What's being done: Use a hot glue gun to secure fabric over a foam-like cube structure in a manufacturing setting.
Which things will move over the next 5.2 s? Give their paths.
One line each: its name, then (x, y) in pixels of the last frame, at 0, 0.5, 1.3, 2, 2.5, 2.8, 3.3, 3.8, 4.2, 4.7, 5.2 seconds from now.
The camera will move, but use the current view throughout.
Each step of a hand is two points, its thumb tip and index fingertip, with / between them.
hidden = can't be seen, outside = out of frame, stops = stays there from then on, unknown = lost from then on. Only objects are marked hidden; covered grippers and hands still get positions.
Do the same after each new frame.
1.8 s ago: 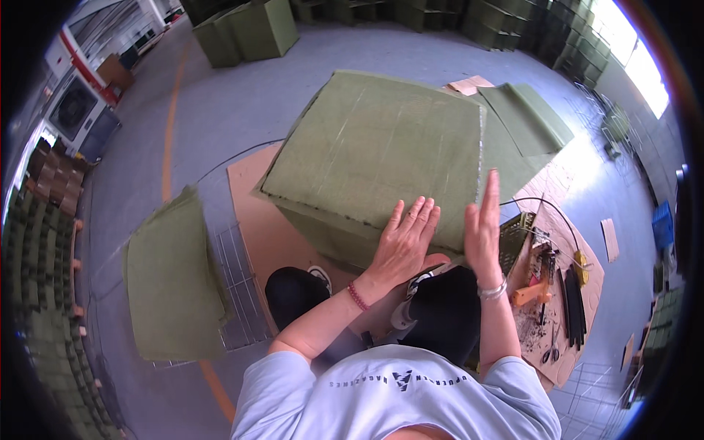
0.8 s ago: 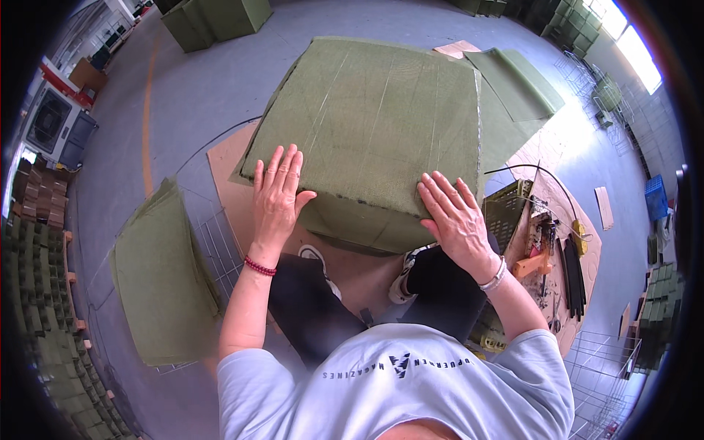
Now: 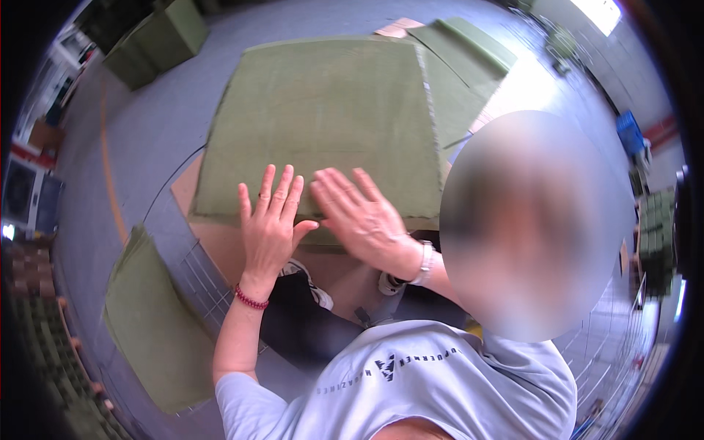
green fabric-covered cube: (324, 137) (324, 136) (289, 143) (284, 148) (302, 146) (305, 142) (300, 140) (306, 142) (287, 135) (284, 147) (280, 153)
left hand: (320, 219)/(301, 176) (285, 214)/(254, 172) (159, 176)/(154, 161) (162, 175)/(156, 182) (152, 142)/(174, 139) (178, 160)/(182, 157) (165, 125)/(196, 119) (178, 206)/(189, 206) (148, 202)/(178, 192) (144, 156)/(144, 156) (150, 147)/(143, 154)
right hand: (333, 221)/(326, 181) (392, 217)/(407, 162) (344, 261)/(351, 196) (396, 61)/(407, 76) (433, 100)/(442, 99) (423, 91)/(419, 99) (419, 100)/(403, 123) (420, 90)/(402, 103) (388, 118)/(370, 119) (433, 105)/(428, 94) (385, 82)/(385, 91)

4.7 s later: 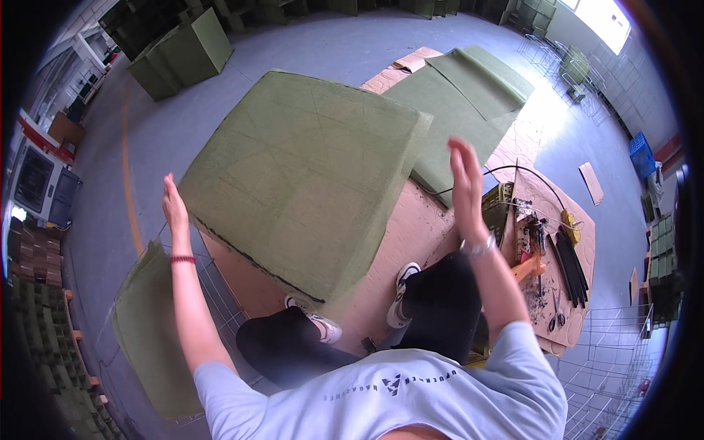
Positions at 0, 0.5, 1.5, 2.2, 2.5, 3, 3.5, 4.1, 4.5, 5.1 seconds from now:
green fabric-covered cube: (303, 181) (298, 189) (312, 192) (306, 204) (313, 204) (314, 211) (317, 222) (320, 219) (317, 218) (313, 218)
orange hot glue gun: (532, 255) (535, 254) (536, 252) (564, 261) (471, 276) (346, 312) (327, 319) (328, 318) (329, 318) (348, 307)
left hand: (165, 179)/(166, 177) (172, 170)/(165, 174) (323, 246)/(325, 225) (304, 266)/(304, 260) (285, 263)/(283, 257) (274, 265)/(267, 264) (271, 260)/(268, 260) (267, 257)/(264, 260) stops
right hand: (447, 151)/(443, 139) (402, 125)/(401, 132) (526, 255)/(526, 254) (557, 267)/(555, 251) (463, 306)/(454, 277) (343, 344)/(337, 329) (324, 345)/(319, 335) (324, 345)/(322, 336) (325, 344)/(322, 333) (336, 333)/(334, 323)

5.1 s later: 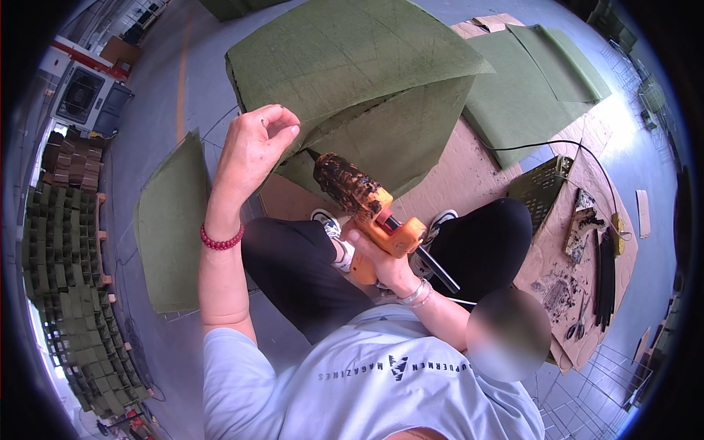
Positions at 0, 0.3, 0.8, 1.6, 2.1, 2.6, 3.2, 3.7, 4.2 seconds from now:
orange hot glue gun: (368, 209) (358, 211) (373, 205) (389, 196) (386, 198) (388, 198) (406, 190) (386, 198) (417, 183)
left hand: (295, 125)/(292, 129) (297, 125)/(294, 128) (303, 127)/(298, 122) (317, 120)/(313, 115) (319, 117)/(314, 113) (321, 116)/(318, 113) (336, 109)/(332, 106) (333, 107)/(331, 105) (343, 101)/(340, 97)
right hand: (346, 236)/(348, 226) (340, 240)/(342, 229) (355, 229)/(354, 223) (370, 218)/(371, 210) (365, 221)/(365, 213) (370, 217)/(372, 209) (386, 207)/(386, 200) (367, 220)/(368, 211) (396, 200)/(397, 193)

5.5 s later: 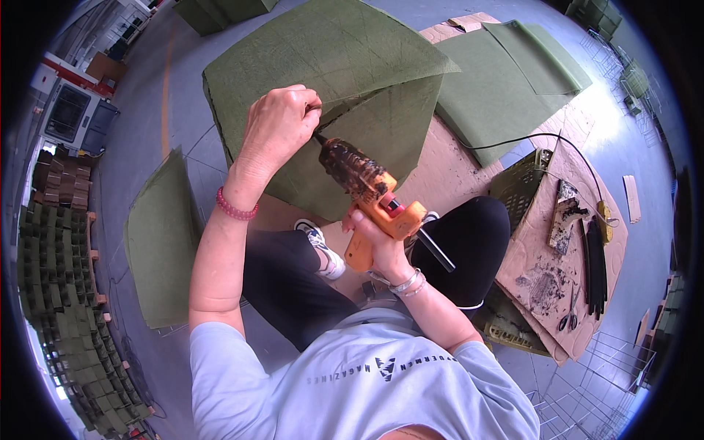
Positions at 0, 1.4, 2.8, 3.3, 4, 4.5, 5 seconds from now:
orange hot glue gun: (371, 195) (404, 171) (422, 159) (421, 157) (431, 151) (435, 146) (449, 143)
left hand: (314, 108)/(313, 105) (338, 93)/(335, 90) (351, 85)/(349, 84) (353, 84)/(352, 83) (360, 79)/(359, 77) (369, 74)/(367, 72) (383, 67)/(382, 67)
right hand: (355, 211)/(357, 201) (387, 186)/(390, 173) (401, 174)/(402, 168) (402, 174)/(399, 169) (413, 167)/(409, 164) (419, 160)/(415, 159) (431, 153)/(428, 152)

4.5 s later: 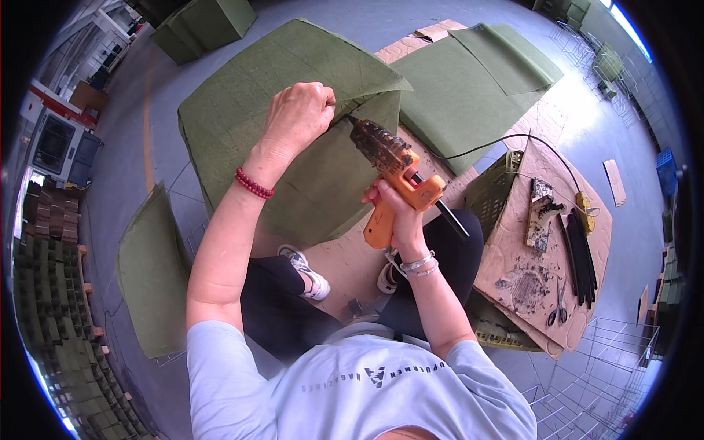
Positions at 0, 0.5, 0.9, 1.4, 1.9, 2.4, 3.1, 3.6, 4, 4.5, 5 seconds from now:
orange hot glue gun: (396, 167) (410, 162) (413, 156) (426, 146) (442, 130) (444, 133) (439, 140) (440, 135) (436, 136) (432, 137) (425, 145)
left hand: (326, 104)/(326, 102) (340, 96)/(339, 95) (346, 93)/(345, 93) unknown
right hand: (381, 182)/(377, 181) (392, 174)/(390, 173) (398, 168)/(395, 171) (409, 156)/(406, 159) (428, 137)/(424, 141) (430, 140)/(427, 145) (425, 149)/(422, 152) (426, 142)/(422, 148) unknown

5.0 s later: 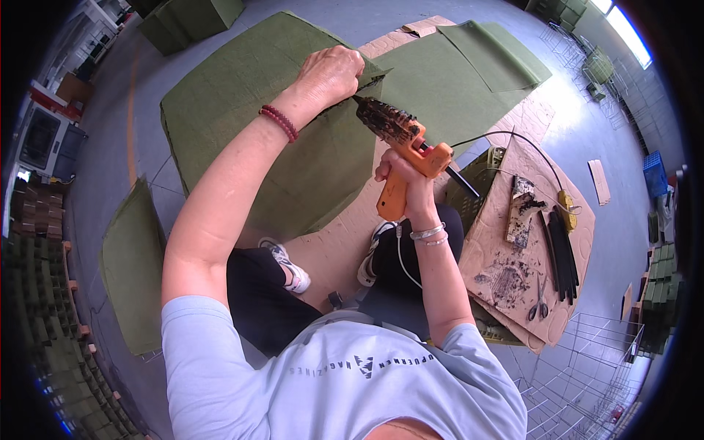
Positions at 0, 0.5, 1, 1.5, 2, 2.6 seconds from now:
orange hot glue gun: (405, 141) (411, 139) (410, 139) (405, 141) (392, 150) (385, 153)
right hand: (392, 155)/(390, 154) (398, 154)/(396, 153) (396, 152)/(395, 151) (393, 154)/(393, 154) (379, 166)/(377, 166) (372, 174)/(371, 170)

